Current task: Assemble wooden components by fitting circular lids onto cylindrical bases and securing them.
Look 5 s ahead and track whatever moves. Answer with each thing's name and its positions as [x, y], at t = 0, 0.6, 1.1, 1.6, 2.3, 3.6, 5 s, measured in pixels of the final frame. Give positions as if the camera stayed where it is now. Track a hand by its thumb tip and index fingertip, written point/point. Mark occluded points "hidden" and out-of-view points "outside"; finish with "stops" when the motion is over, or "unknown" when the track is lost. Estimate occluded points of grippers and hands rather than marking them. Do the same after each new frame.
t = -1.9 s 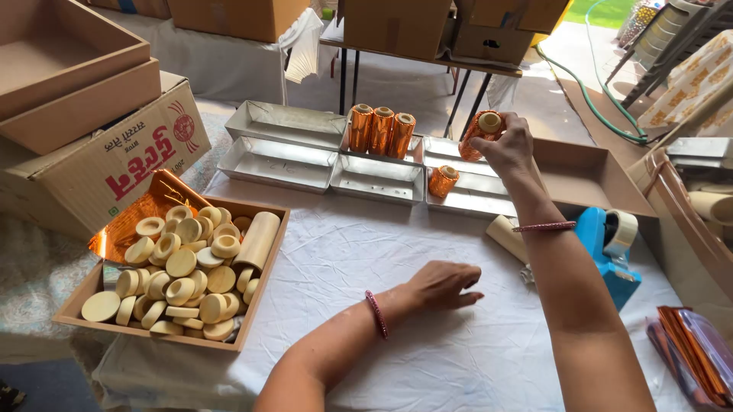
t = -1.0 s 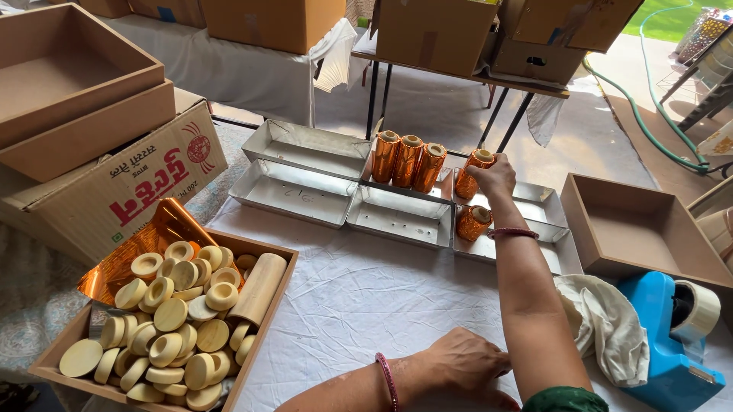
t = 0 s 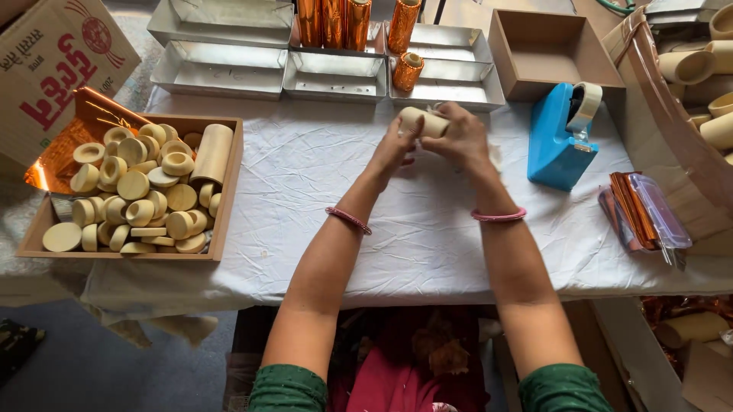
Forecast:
bare wooden cylinder: [424, 122] [365, 145] [402, 172] [403, 181] [394, 176] [385, 178] [375, 169]
off-white wiping cloth: [479, 149] [390, 161] [419, 136] [415, 143] [409, 164] [404, 180] [380, 170]
left hand: [419, 120]/[405, 114] [349, 134]/[356, 123] [403, 157]/[410, 151] [410, 168]/[413, 167] [410, 190]/[395, 162] [395, 192]/[386, 164] [354, 156]/[369, 148]
right hand: [423, 143]/[439, 112] [397, 165]/[390, 154] [429, 141]/[424, 132] [423, 151]/[419, 144] [412, 166]/[410, 150] [398, 175]/[404, 167] [392, 184]/[382, 165]

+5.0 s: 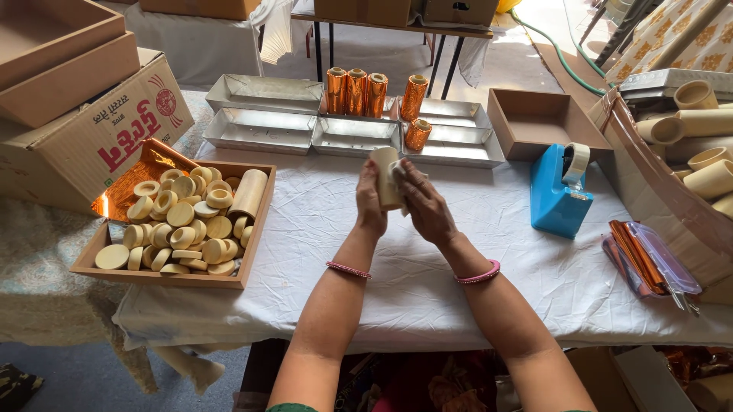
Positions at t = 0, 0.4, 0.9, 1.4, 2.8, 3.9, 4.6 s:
bare wooden cylinder: [387, 177] [405, 198] [380, 181] [386, 177] [383, 183] [381, 181] [384, 190]
off-white wiping cloth: [400, 180] [416, 175] [397, 195] [410, 194] [404, 194] [398, 183] [397, 196]
left hand: [367, 164]/[381, 156] [407, 179]/[409, 167] [368, 165]/[363, 164] [373, 166]/[368, 162] [386, 169]/[371, 168] [377, 167]/[364, 168] [378, 168]/[380, 179]
right hand: [404, 193]/[395, 174] [420, 182]/[421, 155] [396, 201]/[391, 179] [405, 192]/[406, 172] [405, 195]/[399, 180] [395, 202]/[397, 172] [385, 216]/[393, 181]

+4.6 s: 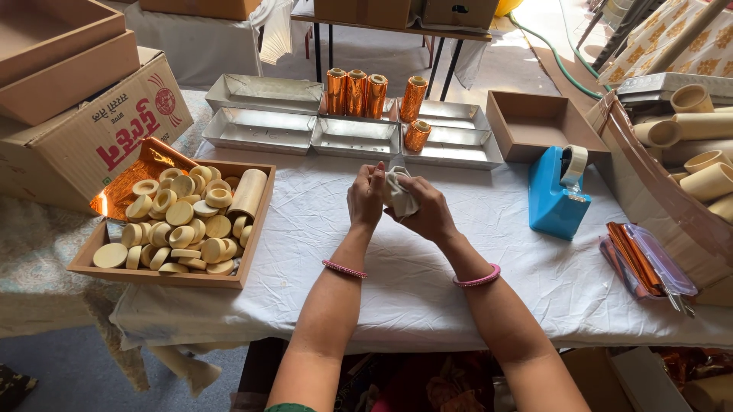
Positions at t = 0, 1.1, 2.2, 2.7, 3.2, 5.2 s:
bare wooden cylinder: [385, 187] [396, 174] [392, 171] [397, 176] [398, 179] [399, 189]
off-white wiping cloth: [399, 192] [414, 167] [400, 177] [398, 183] [393, 186] [376, 199]
left hand: [380, 164]/[381, 176] [378, 163]/[395, 152] [386, 165]/[386, 152] [380, 164]/[395, 154] [383, 169]/[400, 167] [414, 400]/[473, 344]
right hand: [386, 212]/[394, 177] [405, 202]/[417, 158] [398, 213]/[405, 164] [387, 229]/[400, 172] [382, 235]/[390, 177] [373, 228]/[373, 187]

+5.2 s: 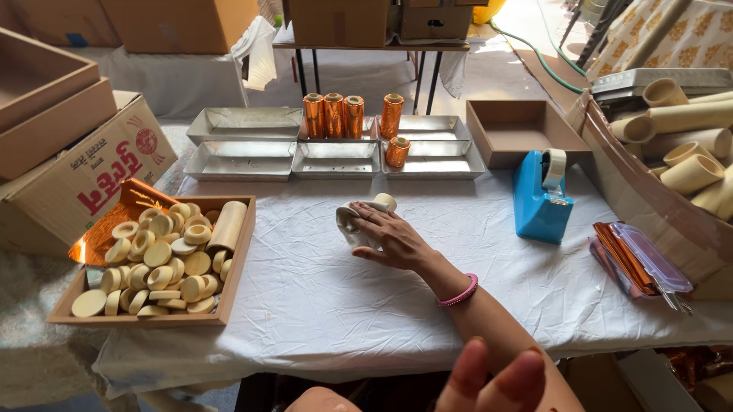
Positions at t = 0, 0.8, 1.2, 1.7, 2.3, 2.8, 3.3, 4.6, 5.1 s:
bare wooden cylinder: [376, 213] [390, 214] [374, 213] [379, 213] [366, 196] [357, 195] [355, 196] [358, 201] [368, 204]
off-white wiping cloth: [354, 224] [401, 191] [384, 191] [391, 187] [379, 196] [364, 215] [359, 218] [385, 203] [392, 229]
left hand: outside/[436, 363] [398, 230]/[376, 201] [361, 192]/[378, 196] [367, 193]/[381, 190] [354, 187]/[367, 181] [338, 187]/[354, 181] [336, 189]/[357, 182] [369, 202]/[345, 175] [358, 188]/[347, 186]
right hand: [353, 253]/[350, 214] [411, 203]/[404, 183] [375, 218]/[391, 176] [379, 220]/[385, 177] [369, 230]/[370, 193] [360, 253]/[353, 212] [356, 261]/[348, 219] [384, 207]/[385, 200] [380, 213]/[375, 203]

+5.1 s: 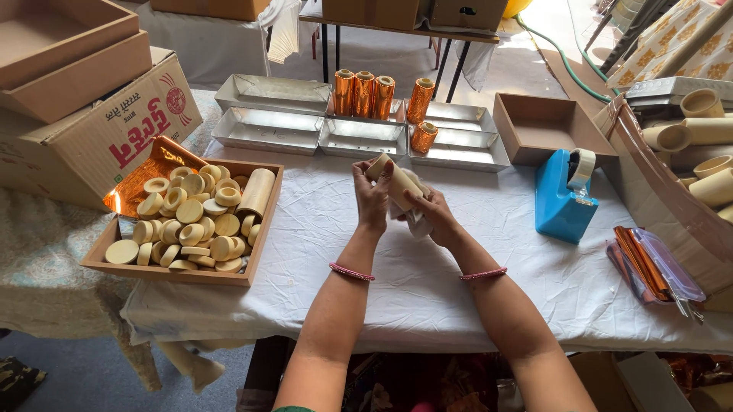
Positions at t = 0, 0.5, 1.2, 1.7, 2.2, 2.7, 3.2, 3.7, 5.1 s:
off-white wiping cloth: [417, 211] [416, 171] [413, 187] [422, 179] [417, 187] [412, 189] [408, 187] [418, 184] [418, 205]
left hand: [388, 165]/[376, 162] [416, 196]/[403, 172] [393, 182]/[392, 168] [393, 189]/[393, 170] [402, 192]/[402, 175] [396, 190]/[398, 172] stops
right hand: [408, 193]/[401, 182] [408, 191]/[415, 173] [403, 207]/[404, 187] [420, 187]/[420, 178] [412, 194]/[413, 183] [408, 193]/[408, 180] [408, 194]/[405, 184] [412, 193]/[410, 184] [413, 199]/[415, 190]

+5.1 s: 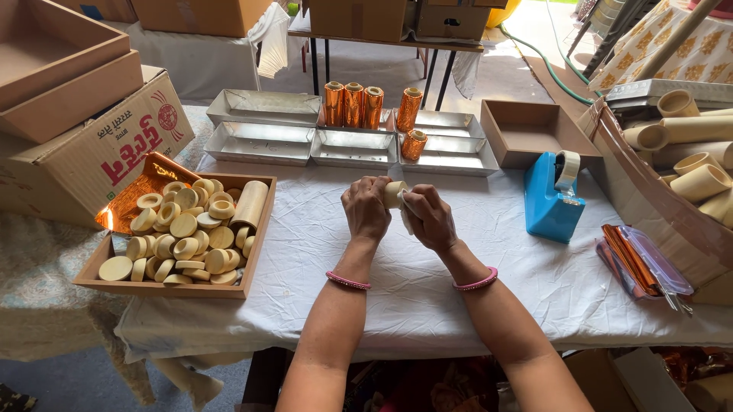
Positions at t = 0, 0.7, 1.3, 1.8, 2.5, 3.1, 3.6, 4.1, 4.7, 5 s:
off-white wiping cloth: [408, 209] [414, 199] [385, 219] [381, 214] [412, 199] [382, 219] [381, 219] [378, 212] [402, 202] [390, 213]
left hand: [387, 195]/[390, 181] [387, 195]/[393, 182] [380, 177]/[385, 176] [372, 173]/[379, 174] [399, 187]/[402, 181] [380, 179]/[386, 176] [378, 178]/[386, 178] [373, 177]/[384, 178] [378, 180]/[388, 179] [386, 181]/[388, 180]
right hand: [403, 204]/[405, 195] [414, 192]/[416, 182] [378, 224]/[381, 215] [378, 219]/[383, 210] [403, 197]/[412, 188] [379, 225]/[381, 215] [378, 224]/[381, 214] [376, 220]/[380, 213] [393, 204]/[404, 196] [384, 219]/[390, 210]

